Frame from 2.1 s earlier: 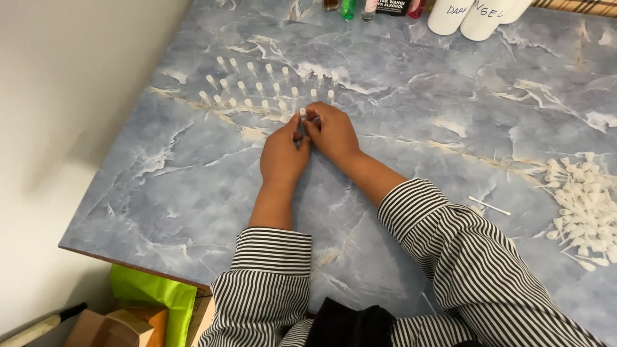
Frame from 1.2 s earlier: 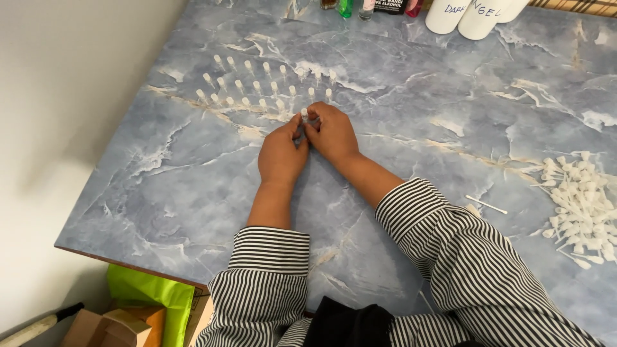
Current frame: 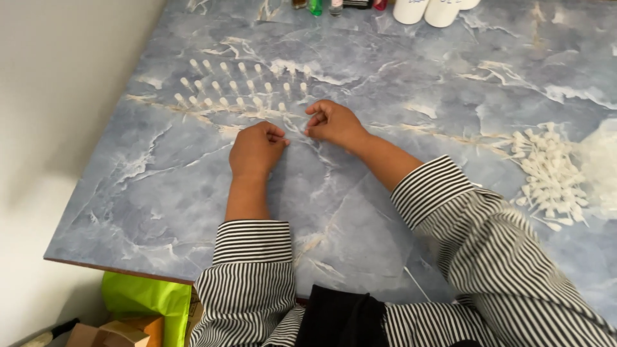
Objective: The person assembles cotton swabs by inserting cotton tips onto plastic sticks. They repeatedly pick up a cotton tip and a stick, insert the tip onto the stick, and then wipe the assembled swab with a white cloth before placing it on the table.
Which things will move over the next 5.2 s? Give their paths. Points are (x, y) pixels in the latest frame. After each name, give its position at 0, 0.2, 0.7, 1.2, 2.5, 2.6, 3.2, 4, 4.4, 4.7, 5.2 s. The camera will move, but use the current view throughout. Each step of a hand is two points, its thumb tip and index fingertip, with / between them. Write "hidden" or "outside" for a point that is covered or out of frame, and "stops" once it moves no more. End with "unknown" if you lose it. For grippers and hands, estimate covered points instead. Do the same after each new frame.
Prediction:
left hand: (284, 144)/(281, 138) (296, 143)/(294, 137) (437, 170)/(442, 156) (459, 184)/(464, 169) (469, 188)/(472, 173) (469, 185)/(472, 169) outside outside outside outside outside
right hand: (307, 133)/(307, 114) (347, 146)/(344, 129) (437, 177)/(437, 166) (448, 187)/(446, 183) (452, 191)/(449, 184) (458, 188)/(456, 181) outside outside outside outside outside

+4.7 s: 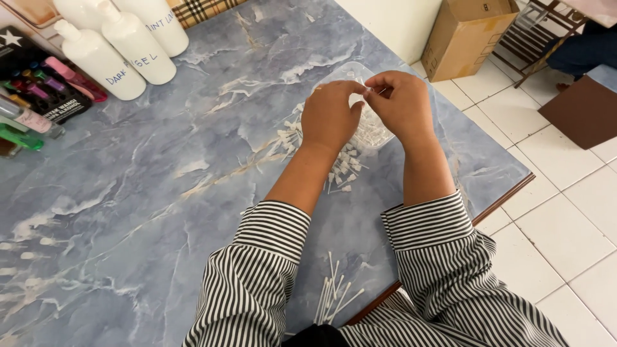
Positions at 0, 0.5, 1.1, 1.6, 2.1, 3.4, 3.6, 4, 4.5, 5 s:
small clear uncapped vial: (366, 92) (303, 115) (228, 195) (211, 188) (215, 182) (222, 176) (220, 175) (218, 176) (223, 182) (216, 174)
left hand: (360, 105)/(363, 90) (298, 116)/(295, 101) (226, 197)/(221, 181) (214, 190)/(206, 171) (219, 191)/(206, 168) (219, 187)/(207, 169) (220, 187)/(209, 169) (219, 186)/(209, 171) (220, 187)/(216, 176) (217, 186)/(206, 168)
right hand: (369, 97)/(369, 88) (310, 125)/(313, 114) (243, 203)/(241, 190) (229, 191)/(222, 182) (231, 188)/(220, 160) (229, 176)/(227, 160) (229, 176)/(229, 165) (227, 177)/(225, 170) (230, 181)/(227, 174) (228, 179)/(223, 163)

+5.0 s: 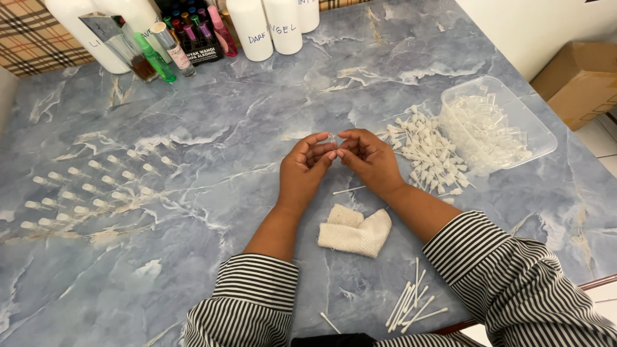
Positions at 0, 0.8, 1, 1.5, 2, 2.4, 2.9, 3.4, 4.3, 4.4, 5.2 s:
small clear uncapped vial: (333, 143) (326, 152) (326, 152) (332, 146) (331, 148) (331, 148) (335, 145) (331, 147) (325, 148) (321, 146) (319, 149)
folded white cloth: (354, 232) (354, 232) (354, 232) (354, 232) (354, 232) (354, 232) (354, 232) (354, 232) (354, 232) (354, 232) (346, 198)
right hand: (340, 152)/(340, 135) (343, 148)/(340, 137) (343, 150)/(340, 137) (341, 147)/(340, 139) (342, 149)/(340, 138) (343, 151)/(340, 138) (340, 143)/(340, 141) (338, 147)/(339, 147) (340, 149)/(344, 131) (341, 150)/(348, 131) (342, 197)/(334, 196)

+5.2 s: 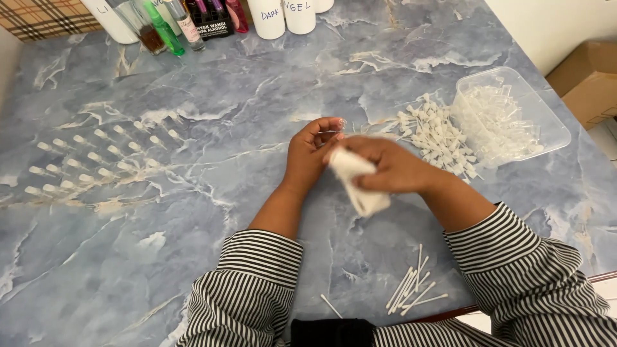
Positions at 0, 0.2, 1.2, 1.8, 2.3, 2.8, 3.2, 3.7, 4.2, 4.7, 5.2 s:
folded white cloth: (358, 181) (377, 136) (352, 150) stops
right hand: (354, 180)/(346, 179) (363, 121)/(365, 117) (352, 133)/(348, 134) (350, 134)/(352, 132) (350, 132)/(351, 124) stops

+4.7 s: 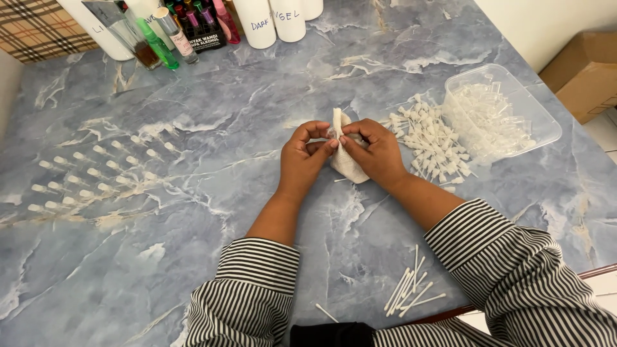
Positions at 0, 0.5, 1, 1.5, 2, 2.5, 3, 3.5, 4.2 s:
folded white cloth: (345, 154) (346, 154) (344, 154) (340, 148) (343, 153) (346, 155) (344, 154) (345, 156) (348, 230)
right hand: (343, 138)/(344, 131) (344, 136)/(344, 129) (341, 138)/(343, 131) (340, 140)/(335, 128) (340, 138)/(337, 127) (340, 136)/(341, 127) (337, 140)/(338, 130) (340, 136)/(341, 129) (325, 235)/(316, 227)

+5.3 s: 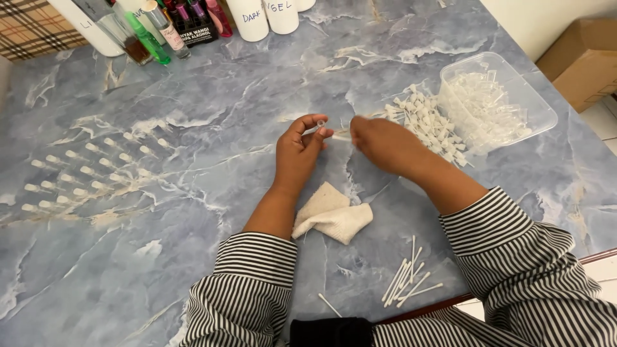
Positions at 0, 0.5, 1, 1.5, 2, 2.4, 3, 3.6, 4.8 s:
small clear uncapped vial: (319, 127) (320, 128) (323, 131) (323, 139) (324, 140) (323, 139) (323, 140) (324, 140) (325, 133)
white cotton swab: (349, 137) (350, 123) (343, 127) (339, 135) (340, 136) (340, 135) (340, 137) (343, 138) (359, 197)
left hand: (324, 128)/(325, 118) (329, 131)/(328, 119) (330, 136)/(330, 120) (334, 140)/(333, 121) (335, 142)/(334, 123) (335, 141)/(334, 123) (334, 140)/(334, 123) (335, 141)/(334, 123) (330, 132)/(329, 122)
right hand: (360, 146)/(358, 142) (358, 125)/(357, 123) (356, 122)/(355, 126) (347, 130)/(350, 136) (349, 135)/(341, 118) (346, 136)/(340, 113) (345, 141)/(340, 112) (351, 141)/(340, 107) (349, 166)/(343, 152)

